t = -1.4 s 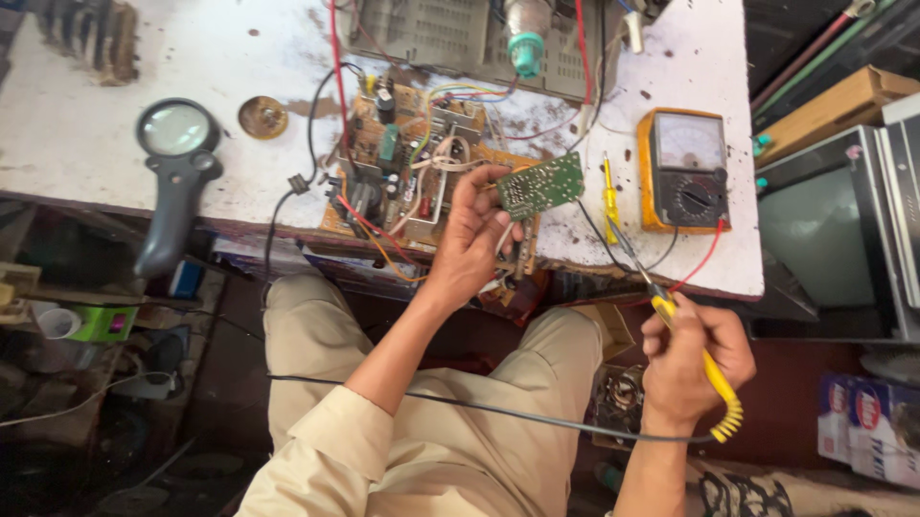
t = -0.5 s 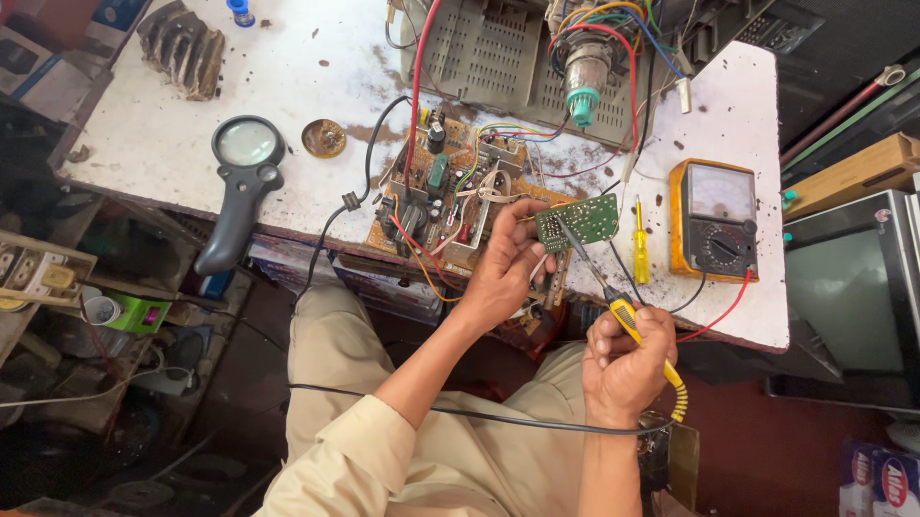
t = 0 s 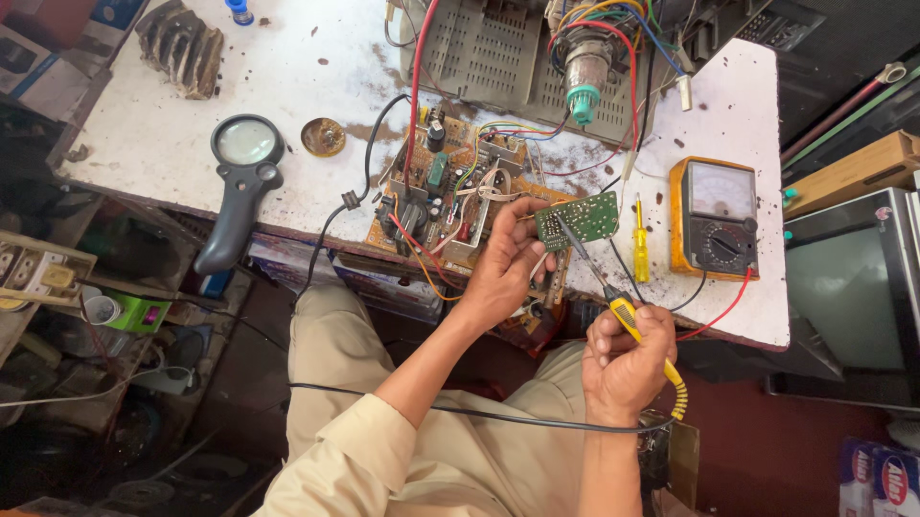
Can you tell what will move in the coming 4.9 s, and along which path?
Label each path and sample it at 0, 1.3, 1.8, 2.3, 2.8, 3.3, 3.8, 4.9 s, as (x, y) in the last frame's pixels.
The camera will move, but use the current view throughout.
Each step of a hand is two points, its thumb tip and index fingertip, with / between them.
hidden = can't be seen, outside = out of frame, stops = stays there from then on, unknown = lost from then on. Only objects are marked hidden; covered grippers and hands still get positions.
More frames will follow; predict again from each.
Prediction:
yellow-handled soldering iron: (625, 314) (630, 314) (629, 314) (631, 314) (632, 311) (632, 310) (643, 318) (607, 324)
right hand: (648, 315)/(636, 317) (652, 314)/(641, 316) (654, 314)/(641, 314) (654, 315)/(640, 311) (655, 314)/(643, 314) (656, 312)/(643, 313) (670, 320)/(661, 319) (616, 328)/(616, 314)

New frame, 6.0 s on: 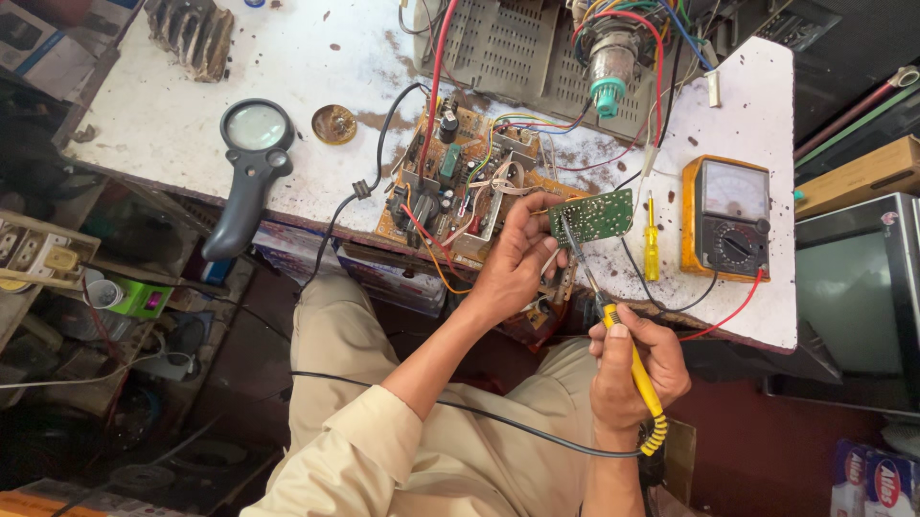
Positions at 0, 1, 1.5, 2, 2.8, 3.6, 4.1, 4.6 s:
yellow-handled soldering iron: (612, 319) (612, 319) (612, 317) (615, 328) (616, 336) (609, 334) (619, 340) (613, 334)
right hand: (623, 324)/(622, 311) (623, 324)/(622, 311) (622, 323)/(621, 310) (628, 332)/(625, 320) (627, 340)/(626, 328) (618, 339)/(619, 326) (630, 345)/(628, 333) (624, 340)/(622, 328)

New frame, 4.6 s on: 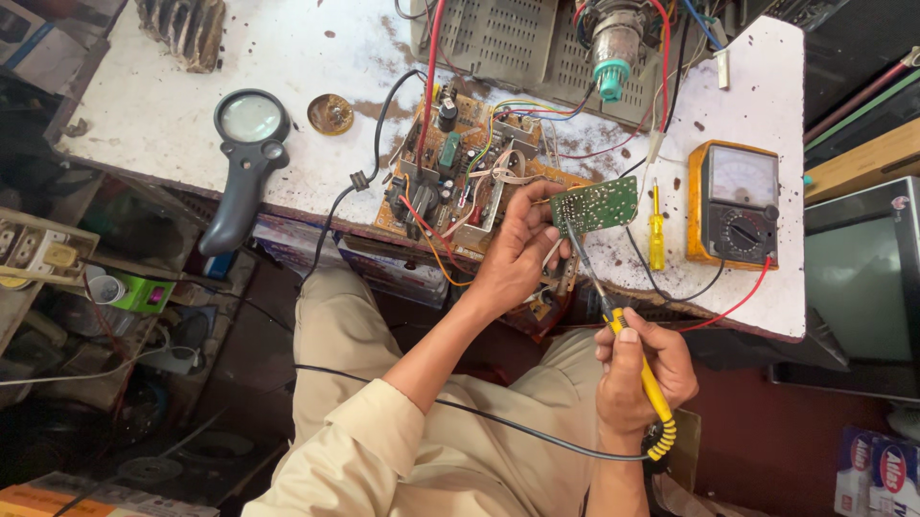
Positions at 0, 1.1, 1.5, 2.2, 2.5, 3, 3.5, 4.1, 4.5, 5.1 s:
yellow-handled soldering iron: (620, 323) (621, 328) (626, 328) (630, 325) (682, 322) (714, 285) (692, 239) (714, 270) (667, 285) (650, 266)
small yellow screwdriver: (655, 228) (655, 228) (655, 228) (655, 228) (655, 228) (655, 228) (657, 221) (678, 236) (624, 256) (611, 238)
right hand: (631, 329)/(629, 317) (635, 334)/(631, 322) (639, 332)/(633, 322) (646, 329)/(637, 319) (697, 335)/(701, 317) (716, 308)/(699, 283) (652, 243)/(670, 231) (684, 268)/(699, 263) (632, 287)/(658, 281) (621, 266)/(642, 258)

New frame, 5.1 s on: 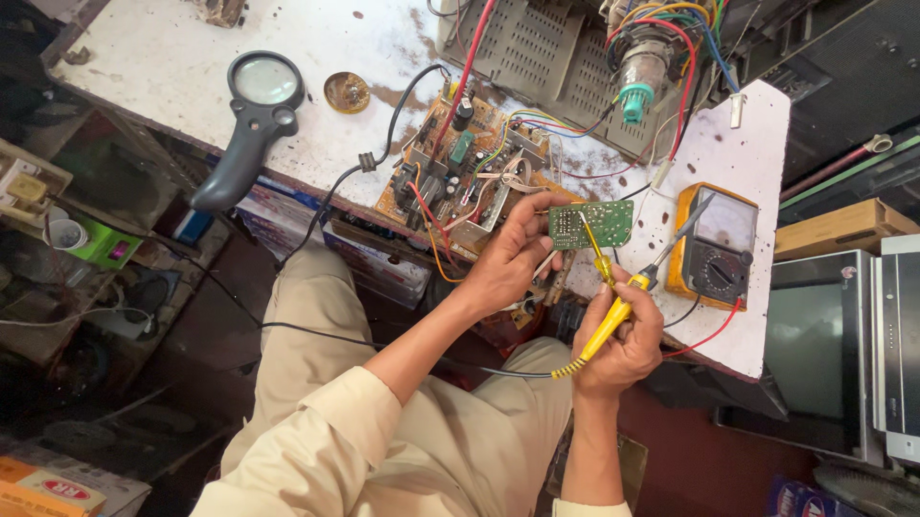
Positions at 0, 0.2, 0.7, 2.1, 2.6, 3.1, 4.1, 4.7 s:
yellow-handled soldering iron: (632, 292) (637, 290) (642, 303) (633, 292) (643, 269) (698, 309) (618, 338) (601, 328)
small yellow screwdriver: (601, 260) (602, 259) (598, 273) (595, 259) (600, 254) (672, 273) (655, 278) (655, 278)
right hand: (605, 288)/(626, 283) (608, 287)/(629, 285) (601, 301)/(633, 303) (600, 289)/(624, 290) (612, 274)/(635, 270) (671, 295)/(690, 299) (625, 336)/(629, 331) (611, 328)/(611, 320)

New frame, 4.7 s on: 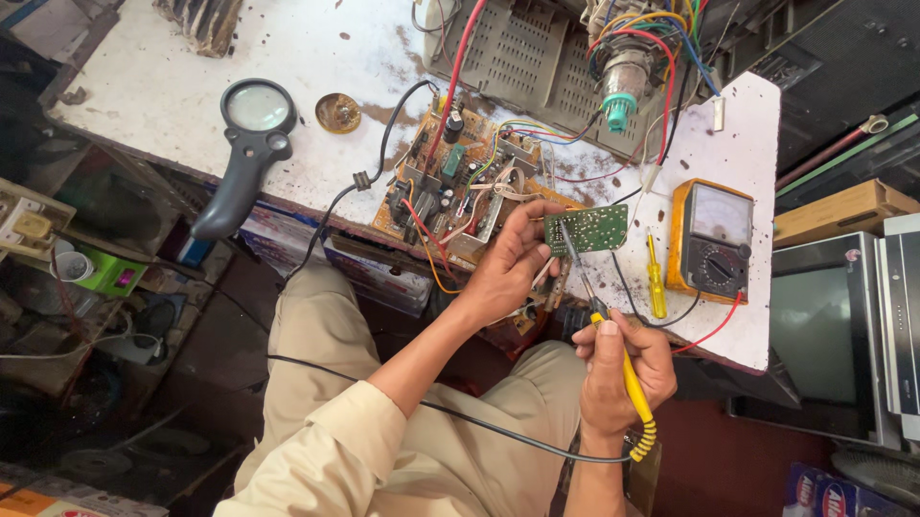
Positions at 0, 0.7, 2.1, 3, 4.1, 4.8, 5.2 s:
right hand: (613, 325)/(613, 318) (617, 326)/(617, 320) (617, 323)/(615, 317) (616, 323)/(615, 317) (608, 322)/(616, 314) (590, 331)/(601, 313) (589, 330)/(600, 312)

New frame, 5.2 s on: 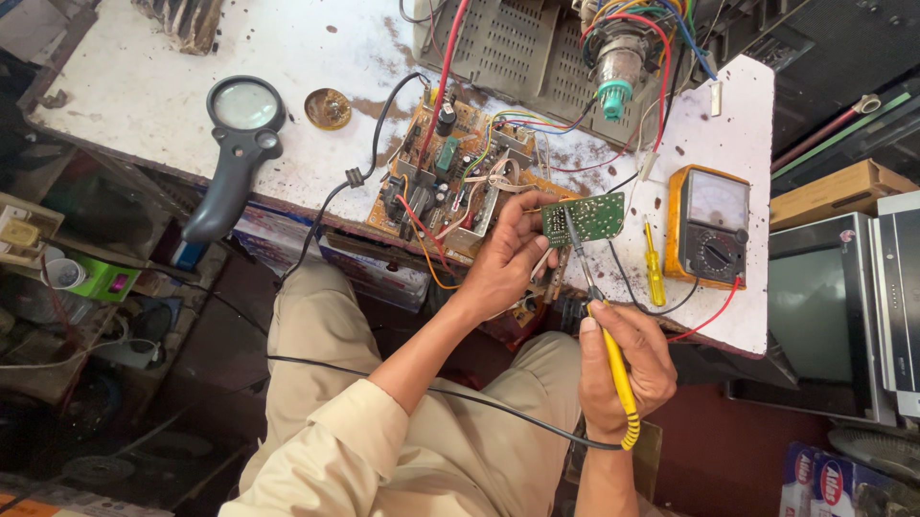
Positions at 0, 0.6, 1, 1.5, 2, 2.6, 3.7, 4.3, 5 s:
yellow-handled soldering iron: (601, 317) (601, 317) (601, 316) (626, 322) (603, 314) (629, 322) (608, 314) (615, 320) (607, 315)
right hand: (591, 320)/(602, 303) (592, 322)/(602, 304) (591, 320)/(603, 303) (624, 329)/(632, 312) (601, 321)/(611, 302) (630, 329)/(640, 314) (616, 318)/(617, 307) (626, 325)/(627, 313) (617, 319)/(617, 308)

